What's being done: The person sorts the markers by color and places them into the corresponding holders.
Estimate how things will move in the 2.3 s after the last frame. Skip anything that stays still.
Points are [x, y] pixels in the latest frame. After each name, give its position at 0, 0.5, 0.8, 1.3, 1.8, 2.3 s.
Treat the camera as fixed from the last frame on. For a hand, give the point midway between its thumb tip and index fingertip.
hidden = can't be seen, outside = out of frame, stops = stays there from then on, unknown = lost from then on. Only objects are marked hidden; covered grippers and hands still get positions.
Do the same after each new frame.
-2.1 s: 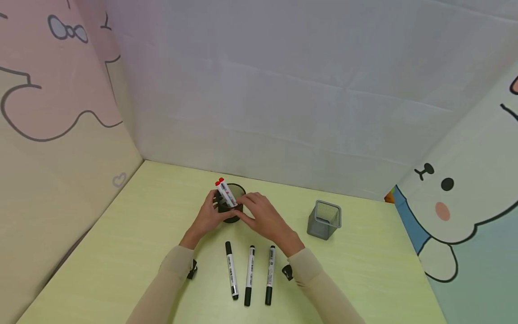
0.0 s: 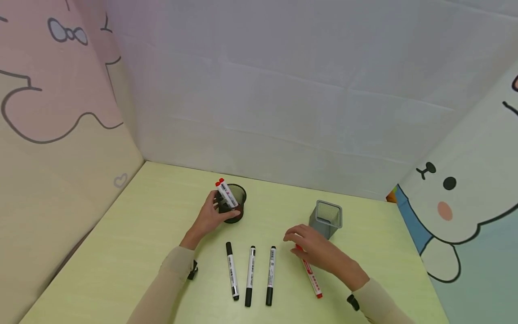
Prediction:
white marker with red cap: [310, 273] [310, 273] [310, 273] [310, 271] [306, 272] [298, 280]
right hand: [287, 247] [298, 258] [306, 266] [307, 274] [304, 274] [301, 274]

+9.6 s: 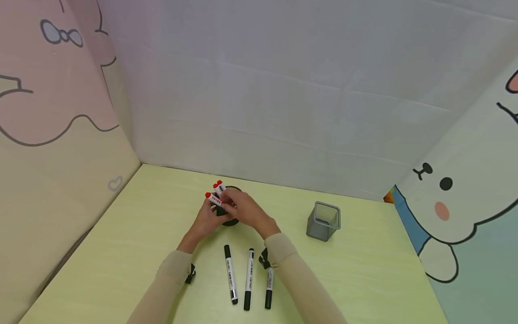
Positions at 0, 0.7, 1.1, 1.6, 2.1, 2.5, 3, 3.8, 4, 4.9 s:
left hand: [225, 203] [225, 204] [226, 204] [226, 205] [218, 206] [213, 212] [209, 222] [213, 239] [218, 244] [228, 265]
right hand: [219, 204] [223, 205] [229, 206] [233, 206] [243, 204] [252, 207] [264, 213] [293, 217] [306, 214] [334, 216]

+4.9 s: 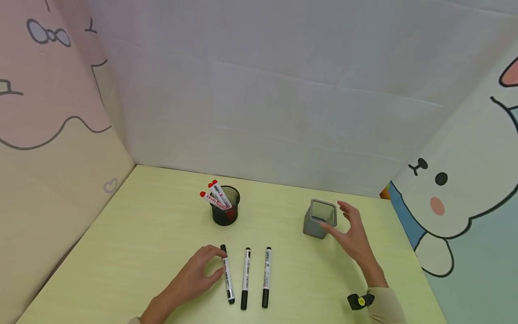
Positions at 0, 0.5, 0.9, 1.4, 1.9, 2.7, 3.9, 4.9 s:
white marker with black cap: [227, 274] [227, 274] [227, 274] [227, 275] [228, 280] [227, 280] [243, 259] [263, 233]
left hand: [224, 265] [226, 274] [227, 277] [228, 280] [227, 281] [225, 282] [243, 263] [264, 236]
right hand: [330, 214] [333, 218] [330, 219] [325, 218] stops

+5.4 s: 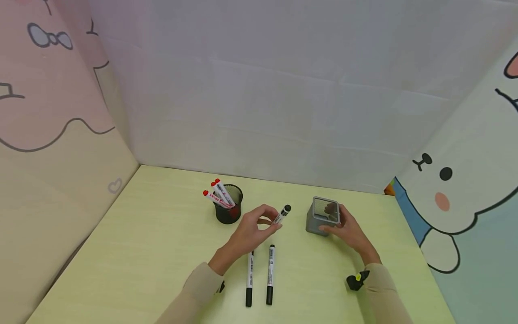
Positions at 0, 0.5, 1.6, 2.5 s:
white marker with black cap: [278, 220] [290, 213] [312, 201] [320, 200]
left hand: [278, 222] [290, 215] [312, 202] [321, 199]

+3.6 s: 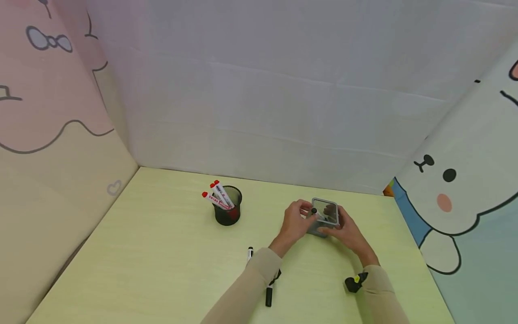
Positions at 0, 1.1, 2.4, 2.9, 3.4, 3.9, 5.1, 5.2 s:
left hand: [314, 211] [313, 212] [291, 228] [281, 236] [270, 245] [255, 252] [249, 259] [249, 259]

